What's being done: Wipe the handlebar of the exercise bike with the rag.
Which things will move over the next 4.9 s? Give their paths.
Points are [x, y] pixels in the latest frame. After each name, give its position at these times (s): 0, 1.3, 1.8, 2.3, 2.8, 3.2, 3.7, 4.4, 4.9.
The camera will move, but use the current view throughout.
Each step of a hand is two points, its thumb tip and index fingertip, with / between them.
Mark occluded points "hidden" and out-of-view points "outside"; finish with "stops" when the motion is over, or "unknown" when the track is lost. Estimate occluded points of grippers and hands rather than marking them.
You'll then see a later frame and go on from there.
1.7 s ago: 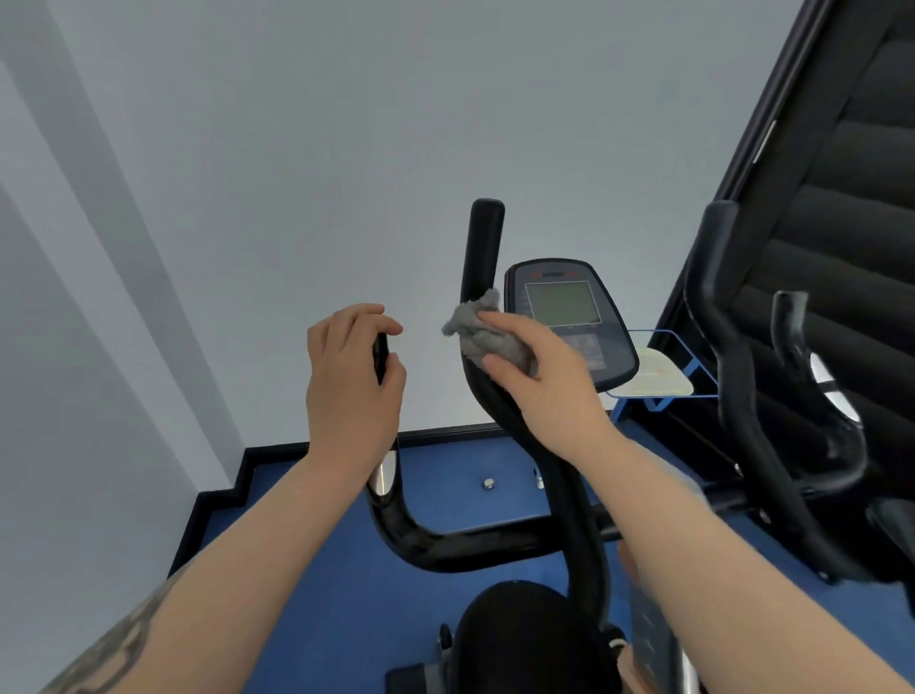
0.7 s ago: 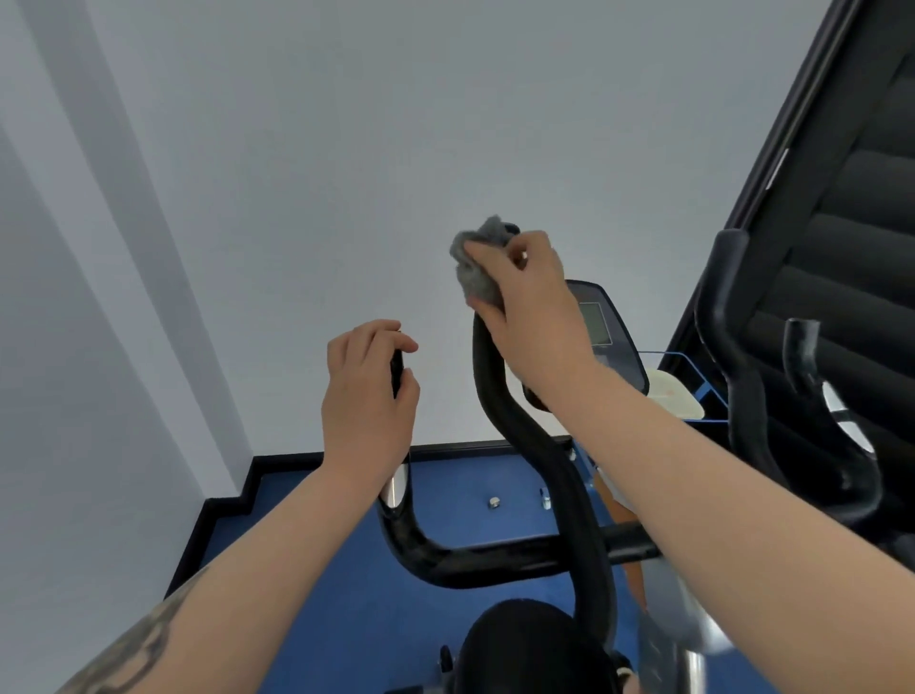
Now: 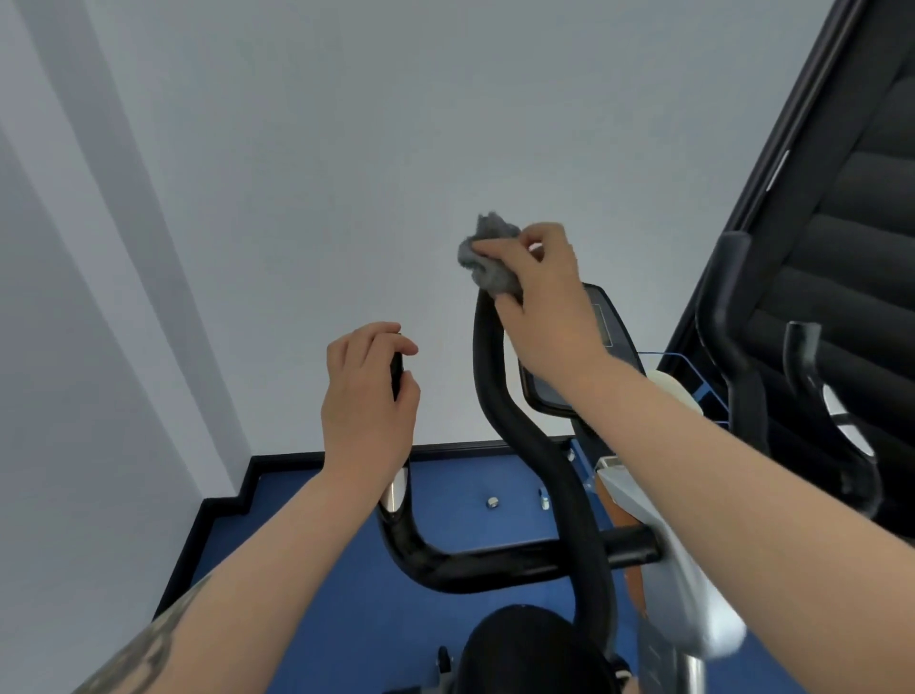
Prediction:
gray rag: [489, 252] [525, 250] [513, 299] [516, 281] [480, 269] [471, 296] [517, 214] [490, 252] [512, 269]
right hand: [501, 289]/[477, 250] [530, 276]/[530, 227] [504, 308]/[504, 303] [510, 288]/[519, 257] [477, 305]/[471, 262] [469, 313]/[464, 291] [521, 223]/[513, 208] [484, 261]/[484, 224] [507, 283]/[519, 246]

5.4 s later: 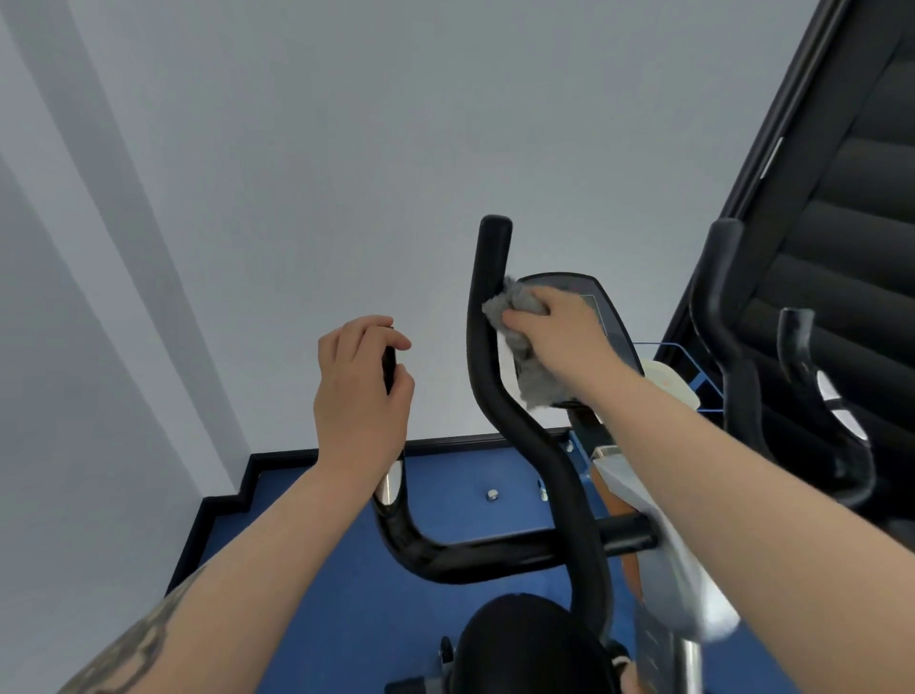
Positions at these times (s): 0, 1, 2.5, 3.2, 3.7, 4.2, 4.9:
gray rag: [520, 323] [536, 409] [611, 558] [635, 627] [610, 532] [616, 602] [605, 523]
left hand: [393, 368]/[408, 345] [464, 447]/[489, 425] [505, 567]/[518, 590] [514, 570]/[520, 594] [513, 568]/[516, 607] stops
right hand: [506, 308]/[509, 318] [521, 401]/[540, 427] [599, 559]/[597, 534] [598, 630]/[621, 600] [592, 538]/[602, 506] [586, 625]/[604, 593] [604, 523]/[593, 478]

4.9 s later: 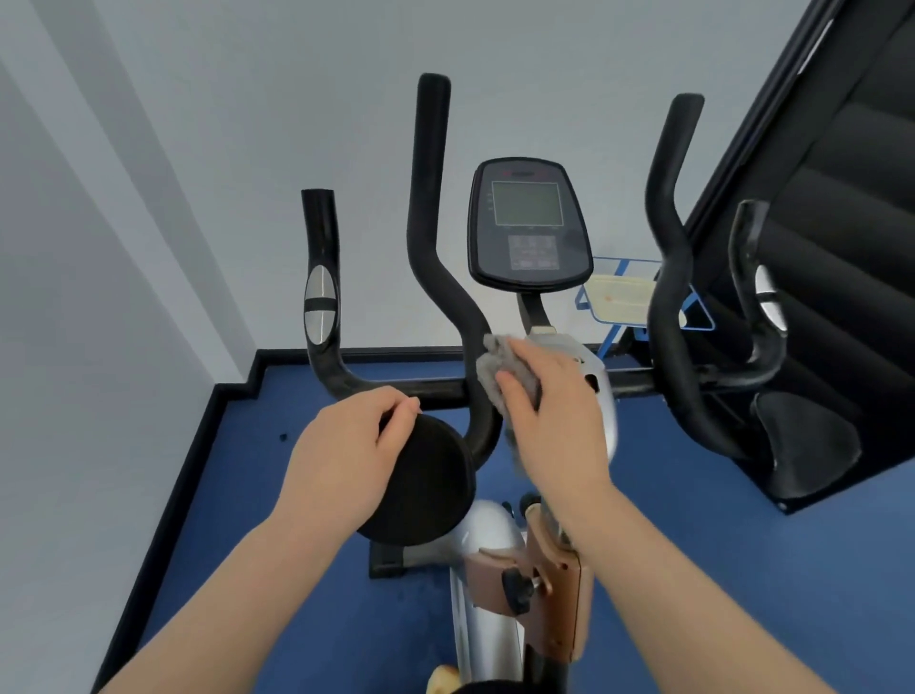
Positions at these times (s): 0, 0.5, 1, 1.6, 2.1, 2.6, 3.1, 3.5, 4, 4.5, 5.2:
gray rag: [505, 372] [519, 368] [495, 365] [511, 384] [494, 393] [503, 359] [500, 365] [507, 410] [526, 357] [502, 355] [498, 334]
right hand: [502, 370]/[502, 335] [528, 372]/[518, 355] [474, 366]/[487, 358] [491, 373]/[512, 372] [470, 409]/[478, 388] [485, 342]/[495, 344] [486, 358]/[493, 356] [489, 406]/[499, 390] [523, 344]/[518, 331] [491, 359]/[505, 325] [493, 335]/[492, 350]

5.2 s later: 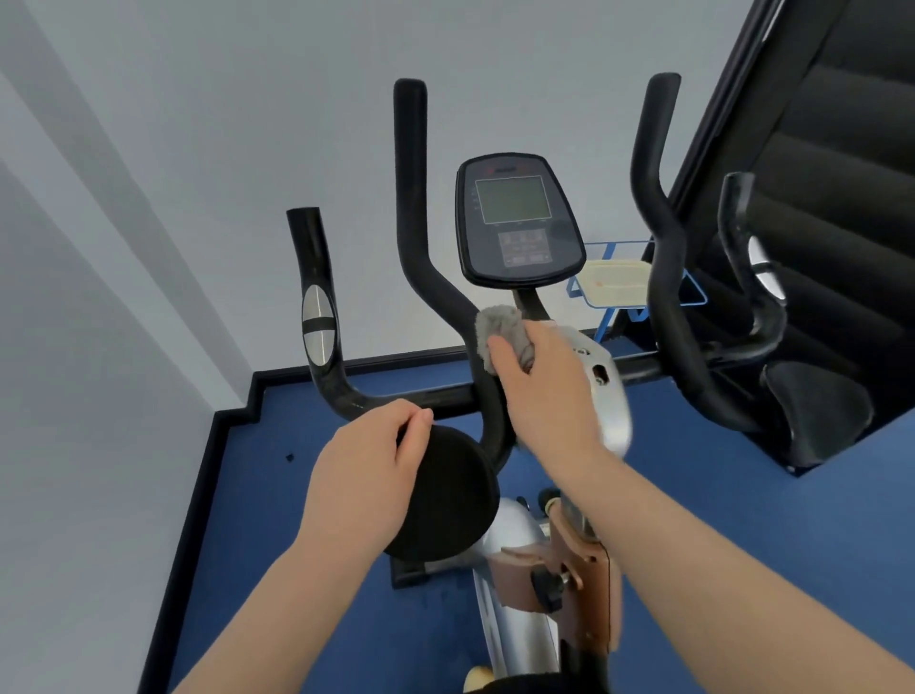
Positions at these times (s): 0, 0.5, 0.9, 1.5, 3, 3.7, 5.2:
gray rag: [502, 335] [520, 381] [533, 367] [518, 400] [447, 389] [427, 393] [362, 392]
left hand: [423, 407]/[432, 436] [422, 410]/[432, 436] [424, 409]/[433, 434] [425, 408]/[432, 436] [392, 441]/[412, 435] [385, 442]/[403, 458] [384, 440]/[397, 464]
right hand: [498, 337]/[498, 352] [524, 382]/[523, 369] [531, 361]/[520, 367] [514, 400]/[512, 373] [442, 404]/[430, 379] [447, 405]/[416, 388] [353, 406]/[343, 385]

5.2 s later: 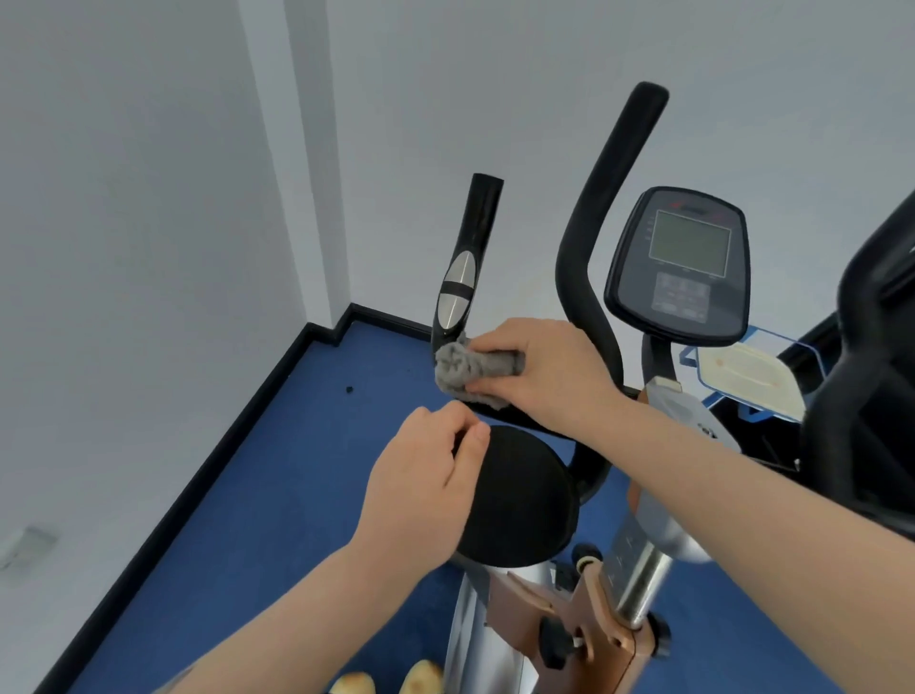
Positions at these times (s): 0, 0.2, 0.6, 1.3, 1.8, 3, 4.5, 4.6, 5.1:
gray rag: [472, 368] [454, 317] [454, 359] [477, 371] [527, 399] [475, 304] [479, 220] [486, 192] [485, 268]
left hand: [480, 422]/[481, 451] [482, 424]/[481, 452] [481, 422]/[480, 453] [483, 424]/[483, 447] [481, 427]/[483, 452] [418, 315]/[436, 291] [420, 247]/[456, 254] [417, 246]/[456, 253] [426, 250]/[461, 249]
right hand: [459, 377]/[457, 353] [431, 329]/[460, 294] [431, 380]/[448, 349] [448, 387]/[463, 367] [514, 414]/[503, 394] [464, 292]/[478, 285] [480, 205]/[489, 203] [485, 180]/[498, 183] [479, 250]/[488, 260]

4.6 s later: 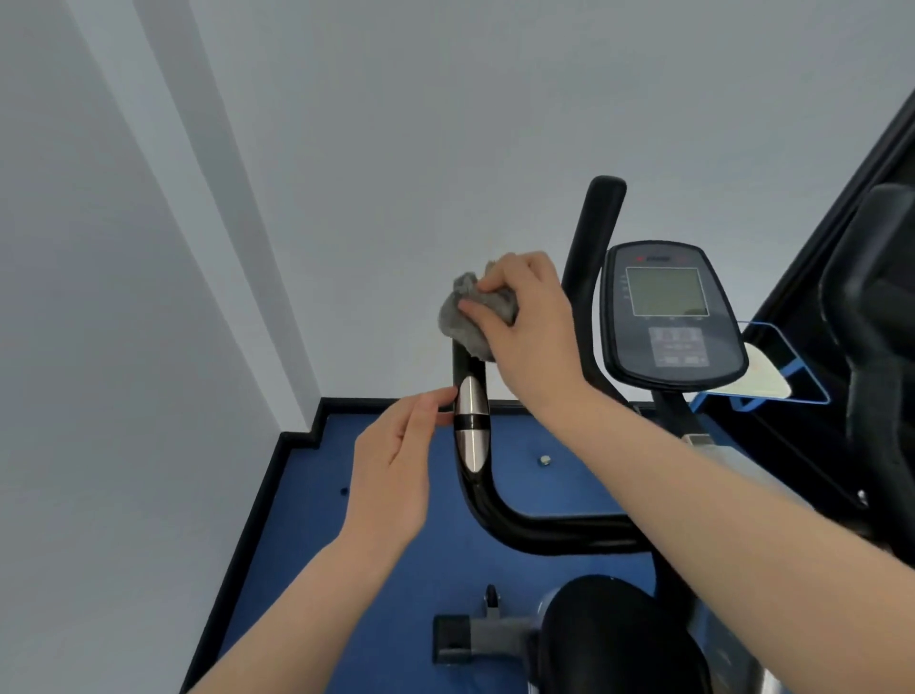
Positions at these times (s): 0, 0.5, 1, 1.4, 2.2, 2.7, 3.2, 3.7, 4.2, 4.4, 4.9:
gray rag: [473, 313] [494, 389] [454, 303] [454, 303] [448, 372] [461, 401] [458, 395] [449, 448] [437, 355] [452, 396] [465, 296]
left hand: [422, 394]/[460, 384] [438, 404]/[470, 386] [443, 420]/[459, 388] [445, 422]/[457, 388] [472, 486]/[464, 440] [480, 503]/[469, 467] [488, 521]/[474, 483] [492, 523]/[485, 487] [473, 504]/[479, 475] [470, 482]/[474, 449] [473, 420]/[478, 371]
right hand: [469, 302]/[484, 302] [482, 371]/[496, 382] [441, 286]/[439, 278] [448, 294]/[437, 286] [453, 396]/[438, 377] [456, 421]/[446, 404] [443, 404]/[428, 384] [433, 454]/[420, 438] [436, 353]/[433, 350] [441, 404]/[431, 384] [470, 284]/[454, 264]

